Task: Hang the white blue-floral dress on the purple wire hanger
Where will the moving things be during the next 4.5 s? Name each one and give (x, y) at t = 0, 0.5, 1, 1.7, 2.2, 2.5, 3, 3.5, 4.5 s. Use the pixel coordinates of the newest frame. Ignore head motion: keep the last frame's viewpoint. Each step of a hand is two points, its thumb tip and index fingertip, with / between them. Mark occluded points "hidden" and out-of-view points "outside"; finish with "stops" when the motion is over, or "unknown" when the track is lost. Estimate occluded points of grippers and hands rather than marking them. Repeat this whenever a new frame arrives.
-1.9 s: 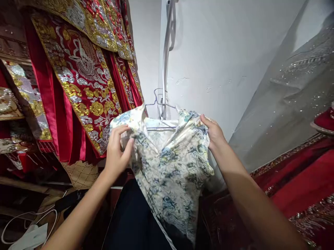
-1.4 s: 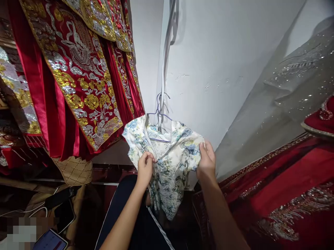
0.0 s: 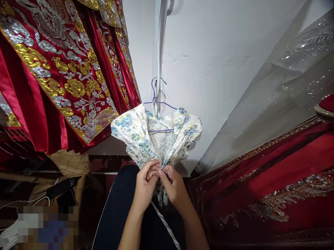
white blue-floral dress: (159, 147) (159, 146) (157, 147) (161, 147) (153, 147) (151, 147) (163, 162) (164, 184) (149, 158)
left hand: (159, 171)/(160, 164) (164, 173)/(161, 164) (158, 174)/(158, 169) (158, 153)/(159, 148) (126, 105)/(127, 107) (115, 143)/(117, 148) (151, 154)/(153, 155) (158, 165)/(164, 163) (123, 138)/(122, 140)
right hand: (160, 172)/(164, 179) (164, 172)/(168, 181) (165, 144)/(163, 149) (166, 116)/(163, 119) (160, 134)/(160, 139) (155, 159)/(155, 165) (168, 160)/(162, 158) (162, 169)/(162, 169) (171, 135)/(167, 135)

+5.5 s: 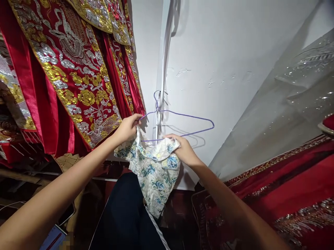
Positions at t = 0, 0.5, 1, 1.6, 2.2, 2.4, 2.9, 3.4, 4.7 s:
white blue-floral dress: (155, 172) (168, 158) (163, 161) (161, 193) (149, 170) (160, 154) (149, 157) (147, 157) (152, 155)
purple wire hanger: (166, 124) (161, 117) (156, 116) (130, 139) (160, 133) (168, 116) (160, 117) stops
left hand: (136, 123)/(143, 117) (132, 117)/(133, 116) (126, 119)/(128, 115) (136, 130)/(140, 130) (131, 147)/(140, 149) (135, 157)/(140, 156) (133, 168)/(137, 164) (141, 176)/(135, 164) (149, 195)/(149, 198)
right hand: (172, 146)/(166, 138) (197, 126)/(194, 127) unknown

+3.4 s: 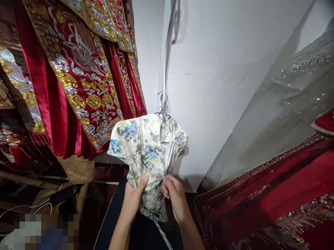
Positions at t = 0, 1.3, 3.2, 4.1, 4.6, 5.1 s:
white blue-floral dress: (150, 158) (156, 156) (168, 187) (160, 170) (162, 168) (151, 167)
purple wire hanger: (164, 119) (164, 119) (164, 119) (164, 119) (175, 126) (163, 128)
left hand: (145, 176)/(139, 166) (153, 195)/(153, 199) (171, 165)/(174, 168) (125, 155)/(129, 156) (133, 141)/(134, 142) (118, 141)/(118, 145)
right hand: (163, 178)/(166, 187) (172, 127)/(167, 132) (173, 152)/(160, 162) (179, 140)/(180, 145) (184, 142)/(184, 147) (174, 145)/(175, 151)

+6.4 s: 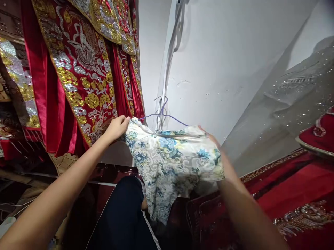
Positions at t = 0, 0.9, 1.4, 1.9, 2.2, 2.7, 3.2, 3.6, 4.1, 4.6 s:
white blue-floral dress: (170, 163) (187, 180) (110, 208) (146, 160) (150, 160) (145, 163) (144, 163) (154, 162) (148, 156) (152, 156)
purple wire hanger: (164, 124) (189, 125) (116, 159) (151, 113) (150, 128) stops
left hand: (132, 119)/(131, 125) (165, 112)/(158, 121) (124, 126)/(133, 146) unknown

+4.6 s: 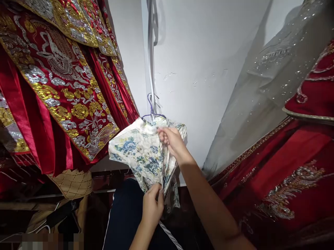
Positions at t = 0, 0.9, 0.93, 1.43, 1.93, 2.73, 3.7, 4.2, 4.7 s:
white blue-floral dress: (152, 154) (143, 153) (142, 153) (159, 168) (163, 200) (149, 166) (153, 172) (168, 166) (160, 160)
purple wire hanger: (153, 118) (153, 118) (153, 118) (153, 118) (153, 118) (153, 118) (163, 128) (154, 120) (149, 117)
left hand: (163, 191)/(163, 198) (99, 131)/(103, 135) (99, 137)/(102, 141) (141, 162)/(145, 163) (157, 174)/(164, 173) (121, 157)/(124, 154) (128, 132)/(131, 125) (125, 127)/(126, 121) (120, 131)/(120, 124)
right hand: (161, 129)/(159, 134) (158, 159)/(156, 165) (158, 163)/(156, 169) (166, 174)/(162, 177) unknown

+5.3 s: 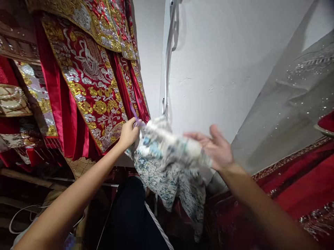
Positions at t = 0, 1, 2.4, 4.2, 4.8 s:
white blue-floral dress: (168, 165) (163, 158) (169, 161) (171, 202) (157, 176)
purple wire hanger: (140, 124) (172, 121) (159, 131) stops
left hand: (142, 122)/(142, 127) (148, 163)/(149, 162) (159, 194)/(162, 200) (160, 182)/(165, 184) (137, 176)/(134, 181)
right hand: (201, 133)/(178, 135) (195, 136)/(199, 117) (160, 188)/(158, 196) (170, 183)/(157, 181) (179, 141)/(177, 134)

